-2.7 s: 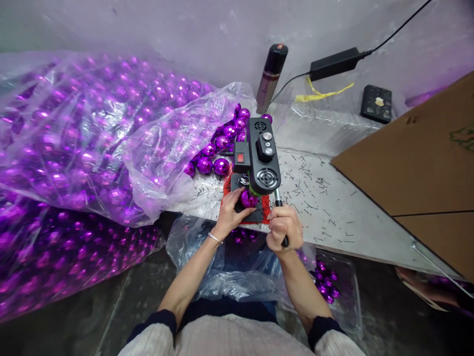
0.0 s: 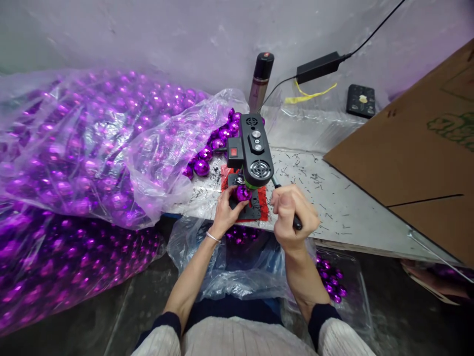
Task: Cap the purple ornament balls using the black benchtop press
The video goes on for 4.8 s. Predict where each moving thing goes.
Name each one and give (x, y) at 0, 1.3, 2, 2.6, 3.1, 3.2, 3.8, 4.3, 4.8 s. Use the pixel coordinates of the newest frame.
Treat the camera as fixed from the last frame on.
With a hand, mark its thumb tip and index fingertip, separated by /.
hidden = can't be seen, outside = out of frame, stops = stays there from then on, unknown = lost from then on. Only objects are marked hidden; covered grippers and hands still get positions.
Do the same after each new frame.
black press lever handle: (291, 212) (276, 218) (288, 214) (284, 215) (283, 215) (287, 214) (292, 208) (293, 208) (276, 218)
purple ornament ball: (242, 193) (246, 197) (249, 221) hidden hidden hidden hidden hidden hidden
purple ornament ball: (201, 168) (201, 168) (201, 168) (211, 169) (210, 170) (214, 173) (229, 190) (245, 197) (245, 196)
left hand: (247, 201)/(237, 186) (251, 207)/(243, 187) (250, 236)/(240, 208) (211, 163)/(209, 160) (219, 172)/(210, 161) (217, 172)/(212, 166) (235, 193)/(226, 186) (251, 207)/(240, 189) (251, 206)/(241, 188)
right hand: (280, 197)/(273, 215) (271, 218)/(263, 222) (280, 201)/(273, 218) (274, 204)/(269, 220) (275, 205)/(269, 220) (278, 202)/(271, 219) (282, 192)/(276, 214) (283, 193)/(276, 213) (269, 213)/(263, 221)

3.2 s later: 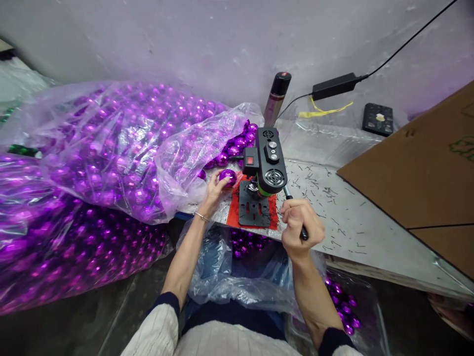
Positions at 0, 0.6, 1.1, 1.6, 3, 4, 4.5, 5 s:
black press lever handle: (298, 222) (304, 215) (305, 216) (287, 225) (294, 222) (302, 219) (299, 221) (287, 226)
purple ornament ball: (227, 178) (241, 195) (256, 203) (256, 202) (254, 257) hidden hidden hidden
purple ornament ball: hidden (221, 160) (221, 160) (221, 160) (221, 160) (250, 198) (257, 202) (257, 202)
left hand: (230, 177)/(226, 171) (246, 199)/(237, 192) (261, 214)/(251, 196) (260, 213)/(251, 195) (240, 191)/(231, 173) (254, 203)/(247, 189) (262, 214)/(254, 193) (262, 215)/(253, 194)
right hand: (291, 209)/(283, 225) (296, 199)/(288, 220) (296, 200)/(288, 219) (280, 220)/(274, 227) (287, 212)/(280, 228) (293, 204)/(286, 222) (289, 210)/(282, 224) (281, 223)/(273, 227)

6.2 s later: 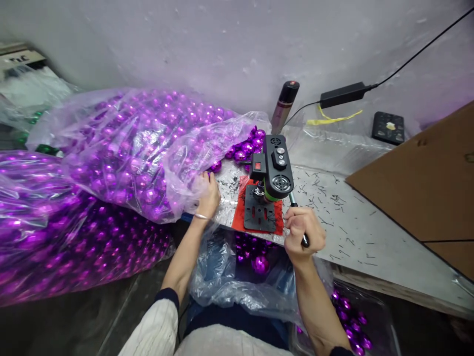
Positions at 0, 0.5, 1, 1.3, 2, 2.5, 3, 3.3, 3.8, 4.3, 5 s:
black press lever handle: (301, 228) (302, 229) (308, 225) (313, 221) (306, 227) (294, 231) (291, 230) (309, 225) (300, 229) (305, 228) (314, 220)
purple ornament ball: (207, 179) (228, 184) (245, 197) (257, 203) (263, 206) (264, 206) (264, 206) (261, 216) hidden hidden hidden
purple ornament ball: (215, 166) (215, 166) (215, 166) (215, 166) (215, 166) (215, 166) (215, 166) (215, 166) (216, 164) (232, 185) (250, 202)
left hand: (219, 186)/(215, 173) (229, 183)/(224, 176) (250, 200)/(243, 189) (262, 212)/(253, 194) (270, 218)/(262, 198) (270, 218)/(262, 200) (270, 217)/(262, 199) (266, 231)/(262, 211) (224, 165)/(218, 162) (231, 181)/(233, 178) (254, 209)/(246, 192)
right hand: (293, 218)/(286, 230) (293, 218)/(287, 230) (300, 211)/(292, 226) (304, 206)/(296, 224) (296, 215)/(289, 228) (290, 228)/(280, 233) (287, 229)/(278, 233) (299, 214)/(291, 229) (294, 219)/(286, 233) (296, 215)/(289, 230) (306, 203)/(296, 223)

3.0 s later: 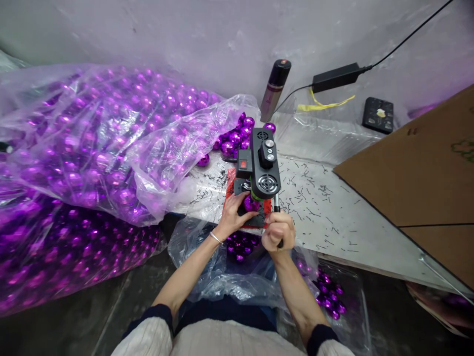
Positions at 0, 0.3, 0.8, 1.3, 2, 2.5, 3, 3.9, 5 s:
black press lever handle: (279, 230) (297, 228) (288, 231) (294, 230) (302, 225) (300, 226) (293, 230) (277, 231) (289, 230)
purple ornament ball: (252, 204) (248, 217) hidden hidden hidden hidden hidden hidden hidden
purple ornament ball: (203, 160) (203, 160) (201, 159) (218, 182) (238, 199) (250, 203) (251, 204) (251, 205) hidden
left hand: (258, 213)/(251, 194) (254, 227)/(250, 208) (209, 159)/(203, 156) (217, 178)/(219, 174) (242, 207)/(234, 188) (253, 213)/(246, 193) stops
right hand: (275, 230)/(266, 233) (288, 216)/(279, 232) (281, 220)/(274, 235) (284, 217)/(276, 232) (294, 207)/(284, 228) (289, 210)/(282, 229) (283, 219)/(276, 231) (274, 230)/(265, 233) (282, 220)/(273, 233)

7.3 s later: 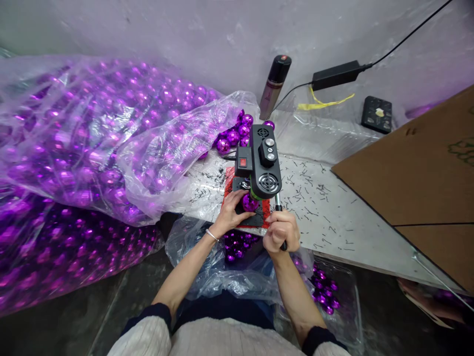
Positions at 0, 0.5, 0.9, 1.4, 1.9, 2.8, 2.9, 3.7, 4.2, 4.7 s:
black press lever handle: (281, 230) (280, 230) (299, 224) (289, 230) (287, 230) (298, 228) (298, 227) (296, 230) (293, 229) (281, 230)
purple ornament ball: (250, 203) (248, 205) (248, 211) (244, 255) hidden hidden hidden hidden hidden hidden
purple ornament ball: (222, 145) (222, 145) (222, 145) (222, 149) (221, 152) (230, 191) (234, 194) (250, 204) stops
left hand: (255, 215)/(249, 192) (255, 214)/(249, 191) (254, 216)/(248, 194) (228, 158)/(221, 149) (228, 158)/(224, 146) (228, 187)/(228, 184) (235, 194)/(232, 187) (254, 212)/(247, 191) stops
right hand: (277, 230)/(267, 232) (275, 229)/(265, 230) (290, 213)/(277, 227) (283, 219)/(274, 233) (281, 219)/(271, 233) (288, 211)/(280, 230) (288, 211)/(279, 229) (286, 214)/(276, 228) (282, 218)/(273, 231) (274, 229)/(265, 229)

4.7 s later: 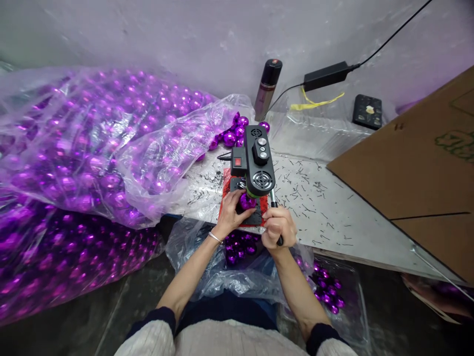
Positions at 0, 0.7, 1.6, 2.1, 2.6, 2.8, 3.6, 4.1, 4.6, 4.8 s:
black press lever handle: (278, 226) (283, 226) (284, 226) (286, 224) (294, 220) (293, 222) (288, 223) (277, 226) (277, 226) (274, 225)
purple ornament ball: hidden hidden (199, 149) (219, 184) (240, 197) (246, 200) stops
left hand: (255, 209)/(246, 191) (255, 210)/(247, 191) (207, 158)/(201, 144) (216, 181)/(217, 179) (247, 203)/(237, 190) (251, 209)/(242, 190) (253, 211)/(245, 191) stops
right hand: (271, 225)/(262, 226) (279, 216)/(268, 226) (277, 214)/(269, 228) (279, 212)/(271, 226) (285, 205)/(274, 222) (283, 207)/(273, 222) (277, 213)/(269, 224) (272, 224)/(263, 226) stops

